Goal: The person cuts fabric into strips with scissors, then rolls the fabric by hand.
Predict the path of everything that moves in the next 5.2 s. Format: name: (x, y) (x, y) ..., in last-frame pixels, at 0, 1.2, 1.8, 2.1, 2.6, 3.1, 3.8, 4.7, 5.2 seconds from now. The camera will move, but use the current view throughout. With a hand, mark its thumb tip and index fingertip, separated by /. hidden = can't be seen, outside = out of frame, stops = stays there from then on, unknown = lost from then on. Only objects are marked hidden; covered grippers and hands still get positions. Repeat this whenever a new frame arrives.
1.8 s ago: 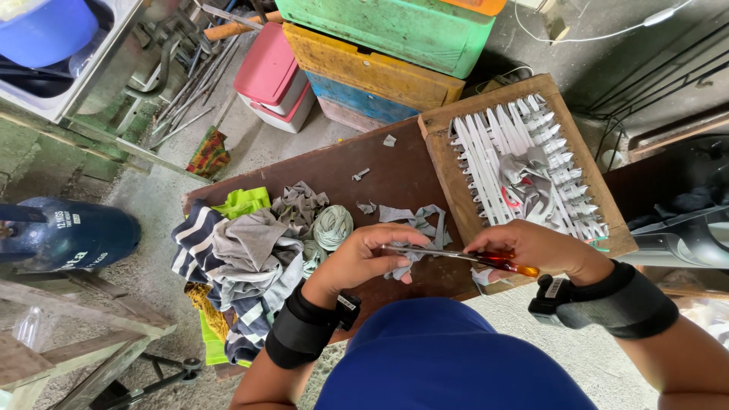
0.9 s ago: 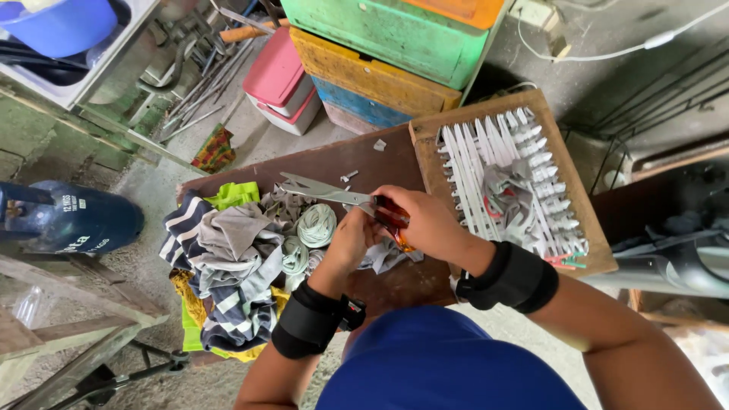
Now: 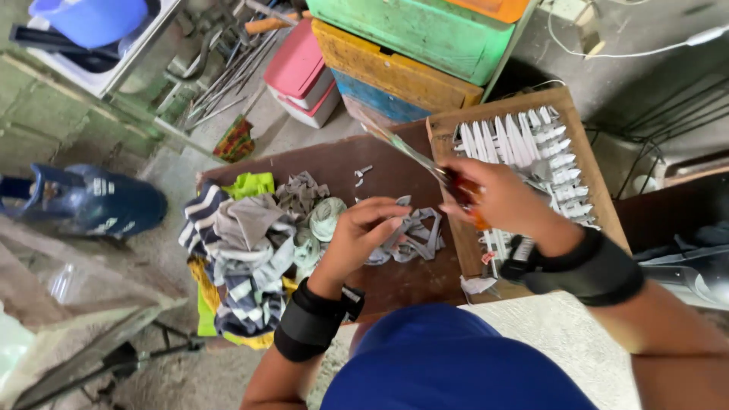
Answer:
orange-handled scissors: (439, 174) (452, 238) (465, 238) (462, 245) (442, 238) (419, 235) (544, 225) hidden hidden
long grey fabric strip: (408, 231) (389, 226) (401, 217) (404, 218) (394, 217) (385, 216) (390, 200) (401, 208) (379, 206)
large grey ball of fabric yarn: hidden hidden hidden hidden hidden hidden (355, 219) (377, 224) (337, 214)
left hand: (395, 223)/(405, 213) (387, 246)/(406, 226) (399, 242)/(417, 226) (403, 245)/(422, 230) (396, 242)/(416, 226) (376, 238)/(392, 222) (370, 202)/(379, 156) (374, 229)/(374, 208) (331, 246)/(339, 192)
right hand: (444, 211)/(441, 165) (475, 276)/(459, 235) (478, 278)/(467, 238) (480, 286)/(464, 250) (459, 287)/(446, 243) (438, 278)/(430, 243) (539, 259)/(563, 237) (445, 229)/(449, 200) (400, 201)/(395, 195)

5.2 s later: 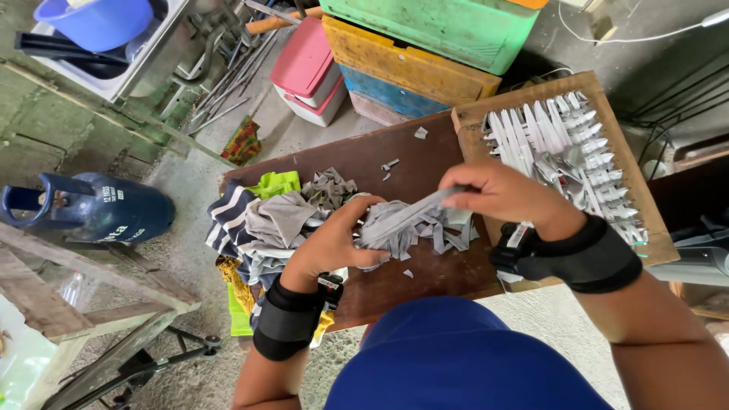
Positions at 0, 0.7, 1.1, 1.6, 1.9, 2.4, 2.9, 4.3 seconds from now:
long grey fabric strip: (427, 213) (448, 238) (431, 218) (453, 226) (450, 230) (453, 236) (422, 215) (395, 214)
large grey ball of fabric yarn: (385, 225) (403, 208) (399, 176) (416, 207) (423, 199) (427, 204) (372, 158) (358, 155)
left hand: (383, 258)/(384, 203) (396, 244)/(387, 176) (383, 208)/(382, 152) (399, 234)/(403, 178) (408, 230)/(400, 178) (429, 244)/(415, 167) (377, 188)/(349, 151) (360, 190)/(333, 150)
right hand: (448, 206)/(441, 200) (421, 197)/(412, 192) (433, 219)/(438, 208) (415, 177)/(416, 176) (423, 157)/(421, 165) (425, 161)/(422, 171) (431, 220)/(436, 223) (402, 235)/(419, 227)

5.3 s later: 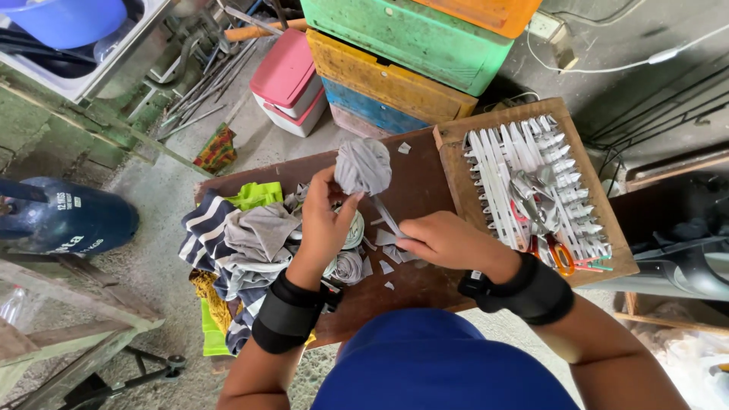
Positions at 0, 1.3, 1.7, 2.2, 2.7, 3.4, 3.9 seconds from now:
long grey fabric strip: (388, 222) (417, 203) hidden hidden hidden hidden hidden
large grey ball of fabric yarn: (363, 166) (411, 237) (398, 192) (376, 183) (286, 246) (242, 280) (328, 260)
left hand: (359, 193)/(343, 170) (388, 255)/(392, 225) (379, 219)/(378, 191) (353, 213)/(353, 190) (284, 260)/(281, 224) (238, 291)/(220, 266) (334, 259)/(312, 240)
right hand: (401, 246)/(415, 241) (427, 191)/(422, 183) (409, 208)/(400, 185) (381, 211)/(382, 172) (306, 278)/(286, 220) (359, 270)/(331, 254) (373, 251)/(359, 229)

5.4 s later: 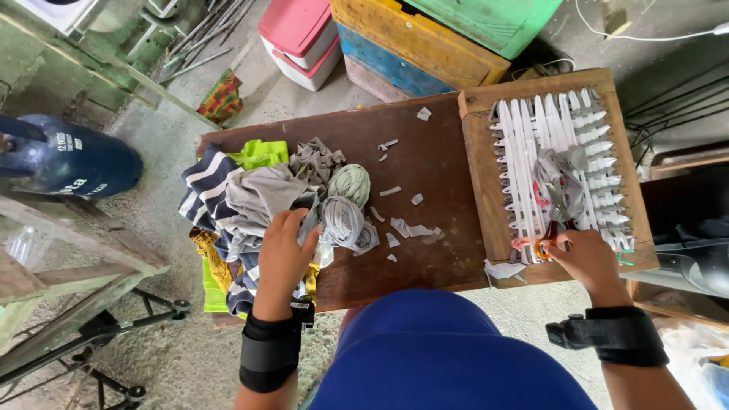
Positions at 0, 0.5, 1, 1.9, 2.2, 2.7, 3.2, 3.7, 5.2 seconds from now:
orange-handled scissors: (555, 223) (587, 227) (486, 179) (302, 229) (306, 255) (357, 261) (350, 253) (347, 256) (350, 261)
grey cloth piece: (265, 194) (271, 191) (189, 200) (226, 207) stops
left hand: (320, 230)/(305, 212) (316, 245)/(291, 220) (204, 236)/(152, 218) (291, 223)/(298, 220) (315, 231)/(317, 234) (353, 269)/(352, 250) (352, 255)/(344, 251) (347, 260)/(338, 255) (353, 264)/(341, 255)
right hand: (547, 249)/(559, 247) (595, 237)/(595, 242) (499, 212)/(501, 204) (350, 221)/(336, 206) (382, 230)/(375, 203) (376, 230)/(367, 229) (372, 243)/(372, 232) (392, 257)/(383, 258) (385, 210)/(385, 213)

